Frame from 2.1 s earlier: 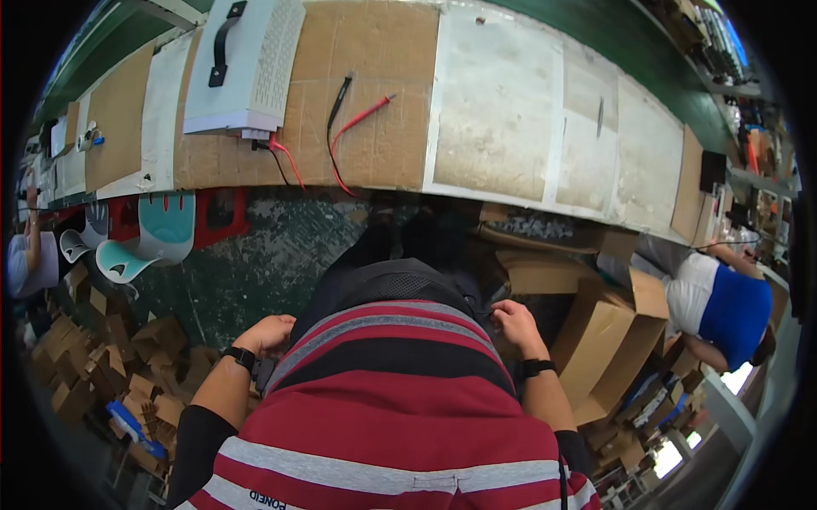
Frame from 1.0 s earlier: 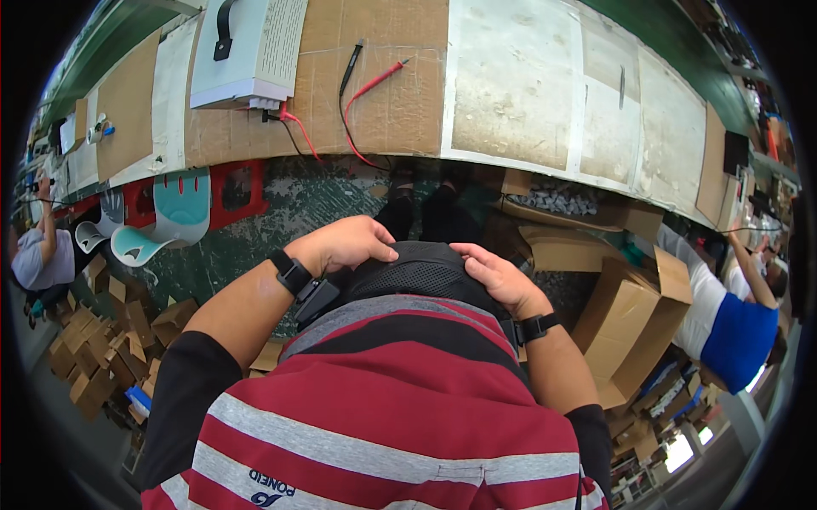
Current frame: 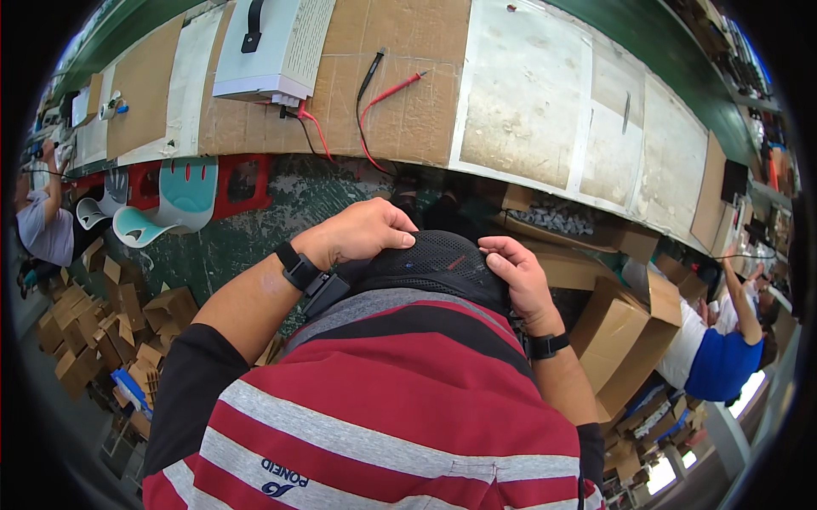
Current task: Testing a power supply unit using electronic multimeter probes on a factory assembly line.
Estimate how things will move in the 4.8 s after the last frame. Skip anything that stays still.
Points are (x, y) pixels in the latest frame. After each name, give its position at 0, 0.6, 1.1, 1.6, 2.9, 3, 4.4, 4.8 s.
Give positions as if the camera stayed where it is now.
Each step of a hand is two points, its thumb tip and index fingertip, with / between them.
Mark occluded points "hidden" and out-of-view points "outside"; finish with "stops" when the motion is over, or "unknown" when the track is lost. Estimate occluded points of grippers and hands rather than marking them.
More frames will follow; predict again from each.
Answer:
left hand: (414, 243)/(416, 242) (394, 270)/(420, 232) (383, 266)/(405, 238) (378, 247)/(387, 229) (336, 225)/(330, 213) (337, 223)/(331, 210) (342, 187)/(343, 176) (398, 196)/(405, 176)
right hand: (487, 260)/(480, 242) (476, 302)/(478, 238) (468, 299)/(480, 233) (461, 263)/(454, 234) (501, 283)/(505, 276) (499, 285)/(504, 278) (486, 305)/(492, 301) (473, 315)/(477, 314)

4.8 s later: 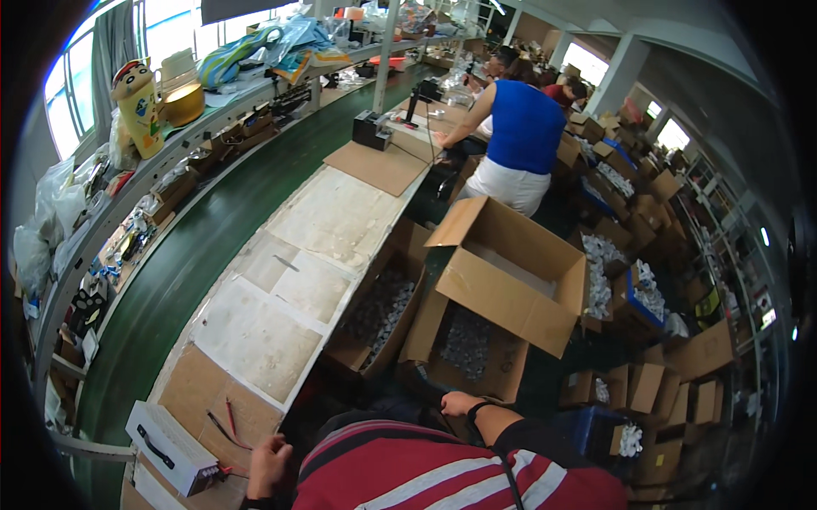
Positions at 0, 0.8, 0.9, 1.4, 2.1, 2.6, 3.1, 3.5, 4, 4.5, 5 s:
left hand: (290, 449)/(282, 439) (718, 403)/(704, 421) (722, 396)/(711, 416) (660, 398)/(658, 395) (473, 465)/(469, 439) (440, 458)/(429, 450) (428, 451)/(418, 453) (417, 458)/(412, 461) (433, 418)/(426, 423) (412, 414)/(400, 403) (387, 460)/(371, 449)
right hand: (441, 415)/(444, 410) (495, 424)/(499, 420) (507, 435)/(513, 432) (490, 437)/(494, 435) (493, 424)/(495, 421) (480, 414)/(482, 413) (489, 430)/(492, 429) (482, 420)/(484, 419) (489, 429)/(490, 430) (498, 440)/(502, 441) (502, 415)/(504, 414)

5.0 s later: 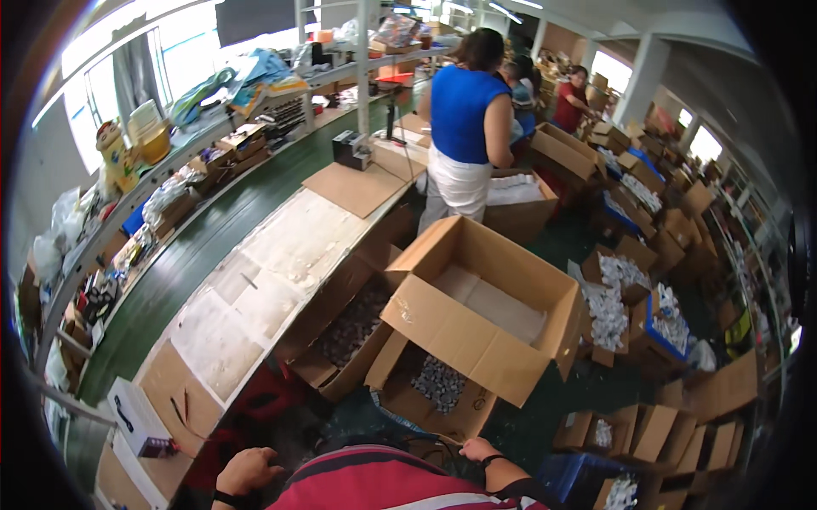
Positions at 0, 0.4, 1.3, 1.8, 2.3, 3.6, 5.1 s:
left hand: (281, 471)/(274, 458) (281, 482)/(278, 479) (287, 504)/(285, 504) outside outside (237, 453)/(237, 449) (274, 329)/(276, 311)
right hand: (459, 454)/(464, 453) (448, 440)/(451, 437) (429, 431)/(432, 428) (447, 453)/(453, 449) (407, 431)/(412, 427) (373, 409)/(377, 404) (342, 313)/(346, 308)

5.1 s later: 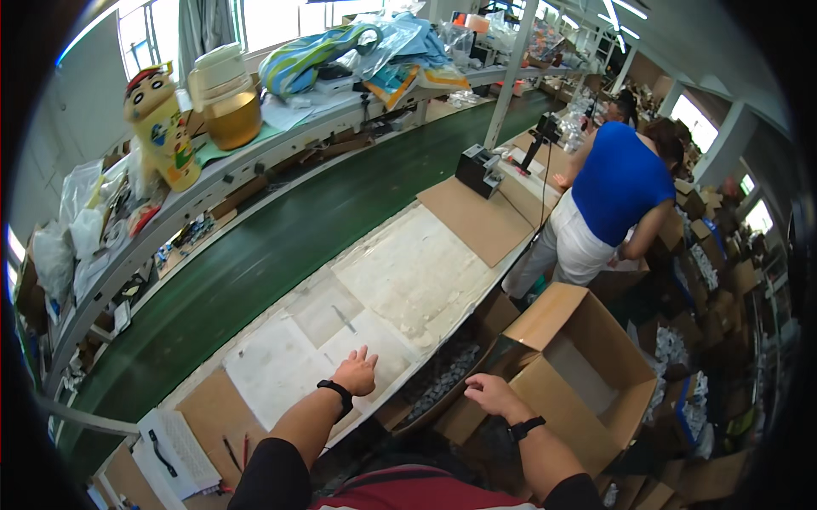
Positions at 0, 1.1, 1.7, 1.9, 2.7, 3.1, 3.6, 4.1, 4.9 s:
grey plastic T-shaped part with wires: hidden (472, 73) (486, 63) (506, 78) (396, 303) (304, 439) outside outside outside
left hand: (370, 382)/(373, 359) (410, 341)/(387, 299) unknown
right hand: (466, 391)/(467, 382) (478, 82)/(479, 68) (494, 62)/(498, 51) (512, 75)/(513, 69) (409, 295)/(400, 283) (313, 430)/(309, 419) (258, 508)/(251, 502) (269, 484)/(262, 477) outside/(264, 507)

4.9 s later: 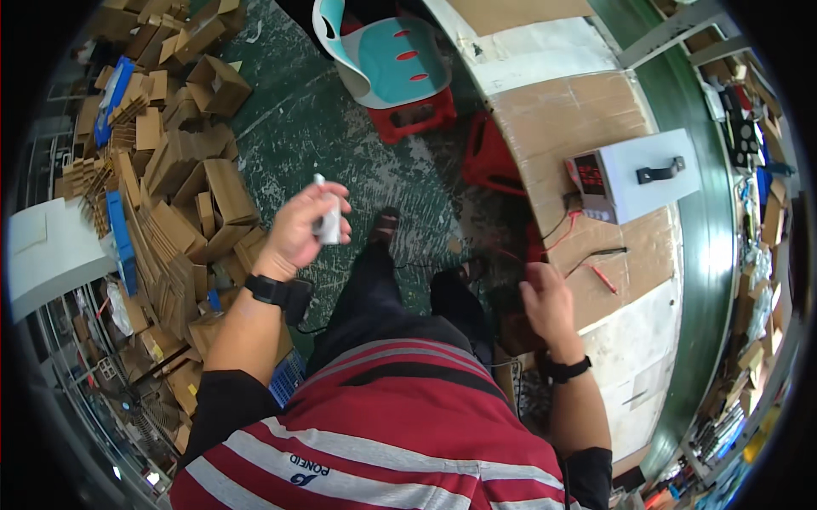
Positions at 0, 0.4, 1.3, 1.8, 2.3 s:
grey plastic T-shaped part with wires: (328, 218) (262, 169) (293, 165) (310, 154) (318, 153)
left hand: (332, 199)/(345, 193) (251, 156)/(268, 147) (287, 146)/(307, 142) (305, 133)/(328, 131) (315, 139)/(334, 133)
right hand: (528, 281)/(534, 264) (480, 193)/(494, 196) (491, 414)/(502, 413) (410, 488)/(414, 483) (467, 331)/(477, 323)

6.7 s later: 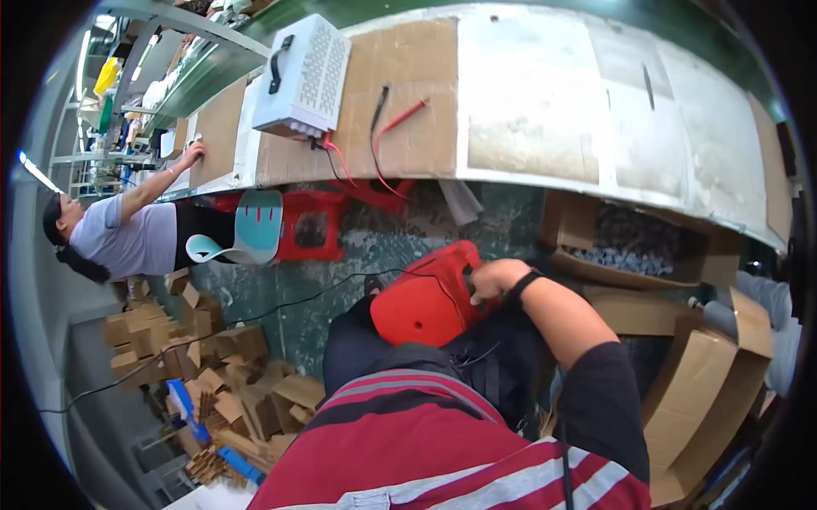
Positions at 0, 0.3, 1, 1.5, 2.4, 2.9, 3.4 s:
grey plastic T-shaped part with wires: hidden (63, 295) (297, 211) (341, 189) hidden hidden (375, 115)
red and black test probes: (392, 112) (392, 112) (380, 112) (401, 103) (442, 113) (445, 120) (445, 131)
red plastic stool: (431, 298) (404, 262) stops
right hand: (475, 310)/(478, 294) (431, 238)/(444, 221) (406, 116)/(407, 110) (405, 99)/(412, 95) (438, 102)/(443, 103) (440, 121)/(451, 121) (443, 134)/(448, 130)

